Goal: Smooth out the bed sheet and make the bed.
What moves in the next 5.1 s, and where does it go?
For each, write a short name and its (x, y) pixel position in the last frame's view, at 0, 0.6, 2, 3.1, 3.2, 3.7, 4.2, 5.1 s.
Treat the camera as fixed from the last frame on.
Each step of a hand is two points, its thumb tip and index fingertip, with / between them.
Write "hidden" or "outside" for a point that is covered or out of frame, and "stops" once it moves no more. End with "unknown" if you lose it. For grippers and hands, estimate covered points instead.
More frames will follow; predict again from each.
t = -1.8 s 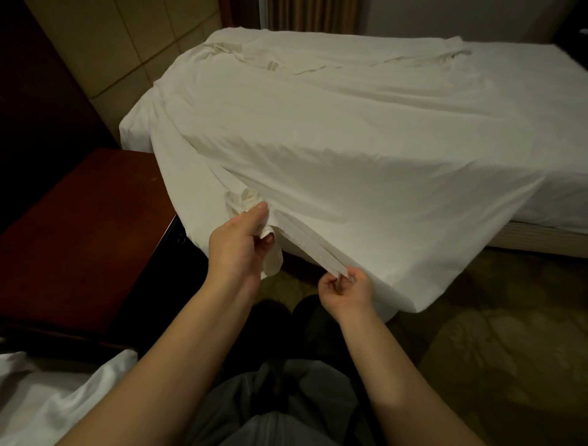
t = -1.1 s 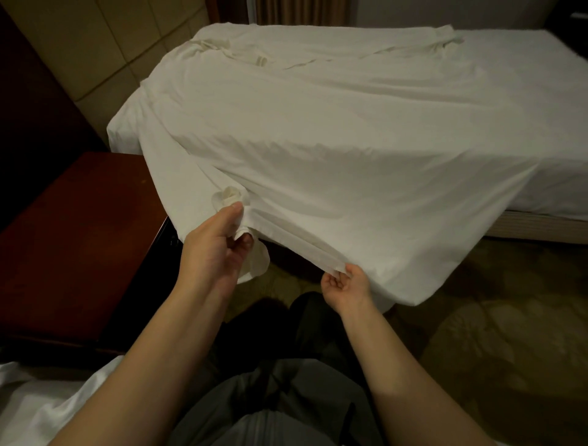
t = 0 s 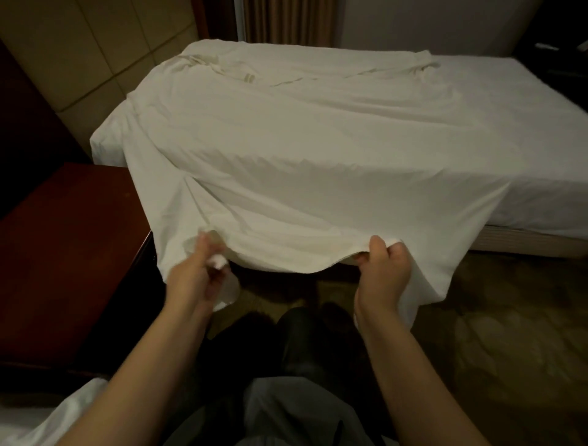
white bed sheet: (299, 161) (303, 164) (304, 160) (313, 167) (314, 167) (309, 164) (312, 163) (316, 160)
left hand: (204, 233)/(223, 240) (298, 240)/(306, 249) (278, 211)/(275, 214) (232, 207)/(230, 211) (224, 203)/(221, 206) (231, 208)/(227, 211) (242, 215)/(238, 219) (339, 237)/(343, 244)
right hand: (375, 238)/(373, 256) (306, 240)/(304, 262) (353, 258)/(345, 254) (443, 265)/(444, 268) (470, 244)/(470, 241) (458, 259)/(451, 263) (460, 241)/(451, 242) (348, 236)/(340, 236)

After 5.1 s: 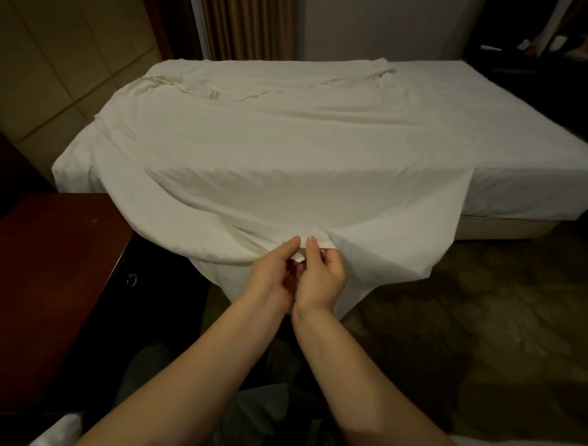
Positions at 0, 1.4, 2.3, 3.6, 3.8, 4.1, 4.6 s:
white bed sheet: (271, 168) (285, 169) stops
left hand: (302, 240)/(305, 246) (290, 226)/(286, 229) (258, 233)/(254, 233) (234, 245)/(228, 246) (238, 247)/(233, 249) (241, 249)/(237, 253) (271, 233)/(268, 236)
right hand: (310, 239)/(303, 239) (371, 281)/(371, 288) (359, 334)/(354, 330) (462, 319)/(465, 313) (474, 312)/(476, 302) (460, 317)/(460, 309) (354, 286)/(329, 299)

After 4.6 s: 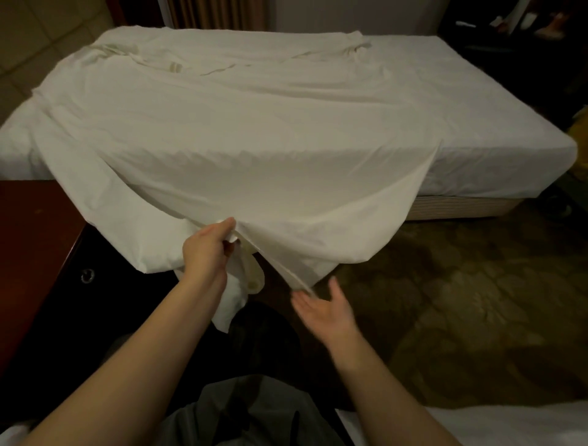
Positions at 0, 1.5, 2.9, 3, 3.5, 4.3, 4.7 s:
white bed sheet: (241, 149) (241, 78) (204, 54) stops
left hand: (234, 221)/(230, 224) outside (433, 107)/(431, 116) (438, 107)/(438, 113) outside (544, 71)/(547, 74) (517, 6)/(520, 9)
right hand: (326, 272)/(302, 286) outside (553, 121)/(544, 126) (573, 103)/(563, 108) outside (585, 33)/(576, 39) (554, 34)/(554, 37)

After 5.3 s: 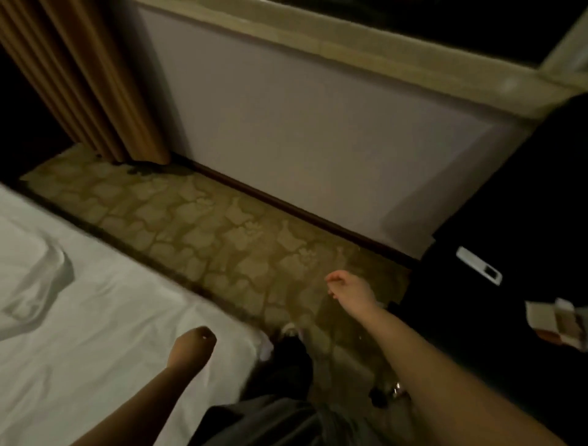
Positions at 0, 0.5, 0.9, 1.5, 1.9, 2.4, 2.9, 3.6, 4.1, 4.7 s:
white bed sheet: (26, 276) (26, 276) (26, 276) (26, 276) (26, 276) (26, 276) (26, 276) outside outside outside
left hand: (210, 339)/(216, 345) (253, 165)/(256, 170) (196, 147)/(200, 152) (42, 101)/(48, 103) outside outside outside outside outside outside
right hand: (328, 283)/(323, 285) (332, 182)/(330, 188) (243, 116)/(241, 123) (102, 78)/(102, 83) (2, 67)/(3, 73) outside outside outside outside outside

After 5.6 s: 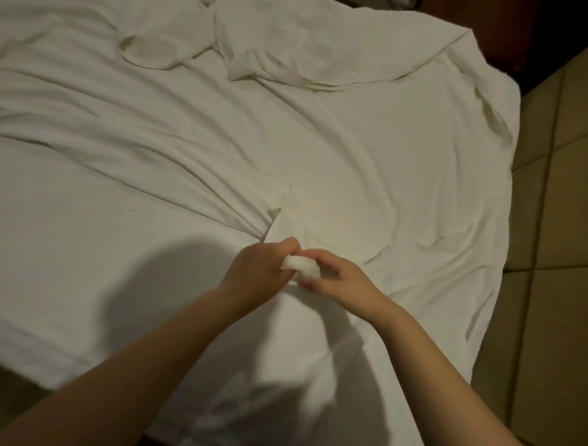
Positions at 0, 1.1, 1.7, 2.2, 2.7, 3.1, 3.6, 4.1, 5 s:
white bed sheet: (266, 133) (340, 330) (368, 333) (401, 341) (413, 340) (403, 330) (402, 332) (407, 344) (422, 284)
left hand: (299, 258)/(294, 254) outside outside (442, 435)/(433, 430) (440, 413)/(437, 405) (442, 416)/(442, 409) (454, 444)/(447, 435) (455, 441)/(450, 438) (466, 374)/(461, 367)
right hand: (296, 278)/(292, 259) outside outside outside outside outside unknown

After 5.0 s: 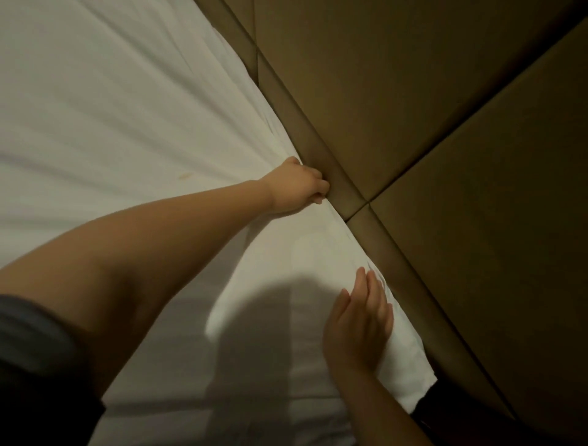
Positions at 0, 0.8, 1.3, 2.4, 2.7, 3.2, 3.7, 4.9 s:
white bed sheet: (152, 156) (102, 93) (105, 63) (55, 37) (51, 25) (57, 38) (11, 10) outside
left hand: (321, 193)/(317, 193) (269, 140)/(271, 135) (249, 120)/(259, 117) (229, 85)/(230, 79) (216, 74)/(225, 67) (217, 62)/(221, 68) (210, 44)/(209, 33) outside/(179, 2)
right hand: (347, 291)/(361, 273) (303, 216)/(313, 199) (304, 219)/(313, 200) (239, 133)/(248, 111) (240, 133)/(246, 113) (241, 134)/(245, 112) (202, 77)/(212, 64) (203, 80)/(209, 68)

